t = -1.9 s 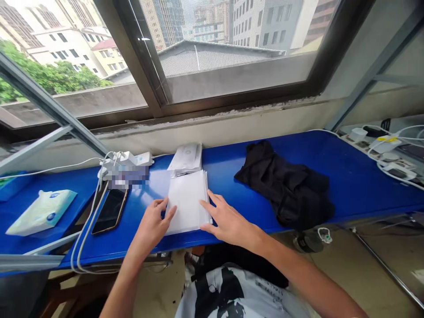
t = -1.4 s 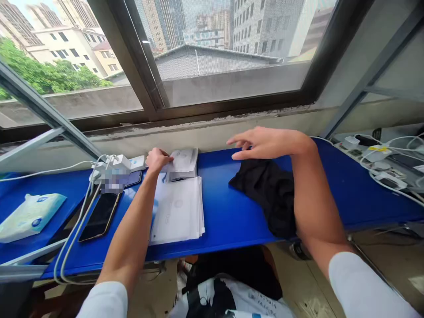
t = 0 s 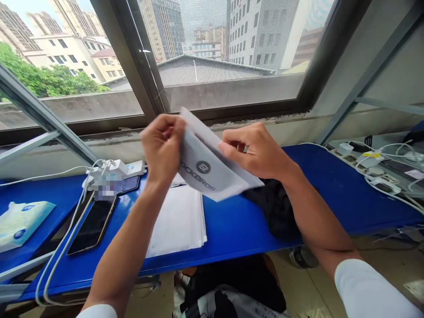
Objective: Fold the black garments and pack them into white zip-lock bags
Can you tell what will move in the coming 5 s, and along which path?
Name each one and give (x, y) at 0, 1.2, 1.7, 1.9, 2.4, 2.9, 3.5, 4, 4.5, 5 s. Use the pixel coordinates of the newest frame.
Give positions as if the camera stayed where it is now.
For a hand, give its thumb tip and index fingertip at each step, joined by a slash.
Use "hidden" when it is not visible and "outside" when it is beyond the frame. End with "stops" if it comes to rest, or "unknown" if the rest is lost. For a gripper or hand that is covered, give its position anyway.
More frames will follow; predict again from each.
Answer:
frosted Rockbros zip-lock bag: (211, 166) (171, 223) stops
frosted Rockbros zip-lock bag: hidden (184, 169) (184, 169) (182, 171) (179, 163) (221, 142) (208, 155) (223, 167) (163, 138) (195, 171)
black fabric garment: hidden (304, 172) (289, 187) (283, 192) (270, 206) stops
left hand: (180, 117)/(180, 126) (191, 178)/(191, 183) (179, 150)/(176, 152) (185, 168)/(174, 169) (184, 161)/(174, 158) (207, 149)/(208, 140) (184, 128)/(177, 124) (209, 138)/(204, 138) (132, 111)/(123, 111) (186, 129)/(180, 125)
right hand: (222, 145)/(240, 157) (281, 105)/(282, 124) unknown

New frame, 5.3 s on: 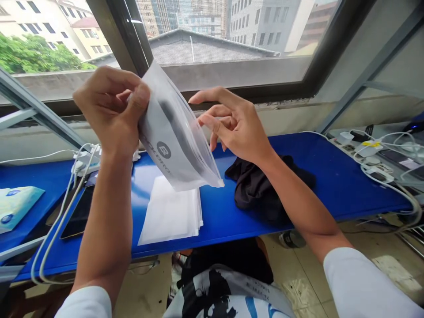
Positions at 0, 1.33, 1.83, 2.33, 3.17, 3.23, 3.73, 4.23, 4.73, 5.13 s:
stack of white zip-lock bags: (172, 215) (172, 215) (172, 215) (172, 215) (160, 190) (160, 185) (163, 214) (168, 209) stops
frosted Rockbros zip-lock bag: (176, 133) (158, 207) (158, 207) (158, 207) hidden hidden hidden hidden hidden hidden
black fabric garment: hidden hidden (271, 185) (271, 185) (271, 185) (271, 185) (276, 188) (290, 189) (281, 188) (288, 184)
pile of black garments: (266, 185) (266, 185) (266, 185) (266, 185) (266, 185) (266, 185) (279, 188) (293, 184) (283, 183) (290, 180)
left hand: (156, 101)/(148, 88) (168, 165)/(170, 162) unknown

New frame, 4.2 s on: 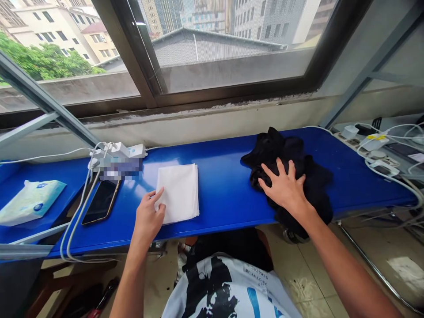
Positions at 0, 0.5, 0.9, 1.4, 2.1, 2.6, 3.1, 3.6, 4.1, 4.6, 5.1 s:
black fabric garment: (286, 181) (278, 181) (283, 176) (283, 176) (283, 176) (283, 176) (296, 174) (262, 144) (212, 159) (211, 113) (224, 118)
pile of black garments: (289, 177) (280, 176) (286, 171) stops
left hand: (160, 201)/(163, 187) (163, 205)/(165, 192) (158, 205)/(160, 194) (159, 200)/(164, 195) (151, 189)/(149, 187) (156, 189)/(157, 184) (182, 181)/(187, 174) (213, 162)/(218, 151) (215, 120)/(231, 100) (170, 59)/(167, 52) (164, 63)/(159, 55)
right hand: (260, 176)/(262, 163) (255, 178)/(256, 166) (269, 172)/(273, 153) (285, 192)/(283, 176) (294, 170)/(283, 167) (281, 173)/(271, 167) (303, 146)/(288, 147) (291, 113)/(273, 116) (240, 129)/(223, 102) (263, 61)/(262, 59) (263, 55)/(261, 53)

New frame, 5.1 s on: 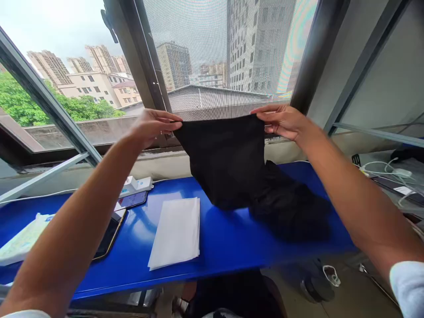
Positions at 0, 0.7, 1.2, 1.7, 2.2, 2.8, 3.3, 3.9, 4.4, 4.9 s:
stack of white zip-lock bags: (176, 232) (176, 232) (181, 230) (170, 227) (174, 222) stops
black fabric garment: (225, 161) (228, 216) (228, 216) (228, 216) (228, 216) (231, 222) (230, 214) (230, 215) (234, 205) (233, 212)
left hand: (184, 127)/(180, 121) (181, 221)/(181, 219) (177, 222)/(171, 221) (158, 220)/(154, 205) (231, 237)/(220, 217) (209, 194)/(206, 185) (213, 189)/(210, 186) (203, 195)/(207, 192) (199, 202)/(207, 199) (203, 229)/(205, 225)
right hand: (250, 120)/(249, 118) (277, 209)/(267, 204) (255, 210)/(245, 198) (266, 206)/(257, 195) (240, 235)/(231, 213) (230, 197)/(225, 178) (230, 181)/(228, 178) (242, 192)/(237, 189) (257, 187)/(254, 188) (270, 230)/(264, 230)

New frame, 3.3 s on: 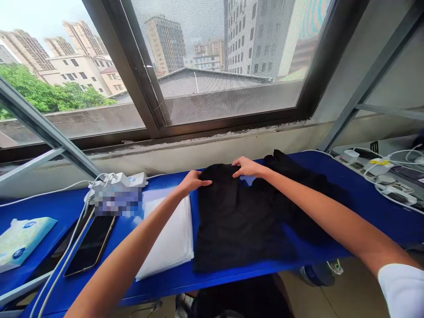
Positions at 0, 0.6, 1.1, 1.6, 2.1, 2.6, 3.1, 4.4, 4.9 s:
black fabric garment: (237, 223) (239, 227) (246, 219) (245, 227) (247, 236) (250, 250) (235, 244) (265, 269) hidden
left hand: (213, 186)/(210, 182) (202, 193)/(207, 190) (199, 202)/(207, 199) (204, 234)/(206, 229) (225, 245)/(239, 237) (235, 235)/(241, 222) (223, 247)/(225, 227) (228, 228)/(224, 212) (236, 215)/(221, 192)
right hand: (232, 177)/(230, 172) (247, 190)/(240, 185) (266, 184)/(262, 185) (281, 234)/(273, 234) (283, 282)/(261, 246) (268, 268)/(252, 267) (222, 213)/(227, 212) (248, 219)/(246, 212) (238, 224)/(231, 219)

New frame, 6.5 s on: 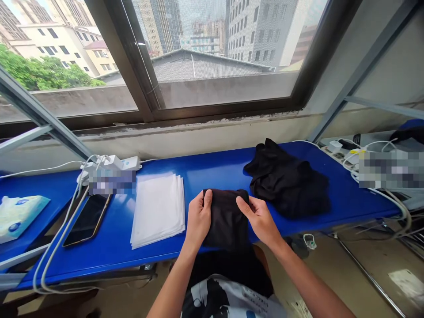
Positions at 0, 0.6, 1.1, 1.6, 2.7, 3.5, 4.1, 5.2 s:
frosted Rockbros zip-lock bag: hidden hidden (151, 208) (201, 180) (224, 188) (213, 199) stops
black fabric garment: (226, 218) (230, 214) (243, 215) (233, 214) (251, 214) (249, 210) (233, 204) (215, 200)
left hand: (213, 188)/(213, 205) (221, 194)/(218, 185) (165, 203)/(166, 203) (198, 204)/(200, 191) (215, 213)/(215, 190) (212, 211)/(207, 195) (212, 214)/(207, 201) (216, 217)/(204, 200)
right hand: (235, 197)/(237, 210) (233, 205)/(226, 199) (241, 205)/(239, 202) (229, 201)/(228, 199) (242, 195)/(234, 187) (228, 214)/(221, 197) (230, 227)/(213, 194) (227, 188)/(226, 170)

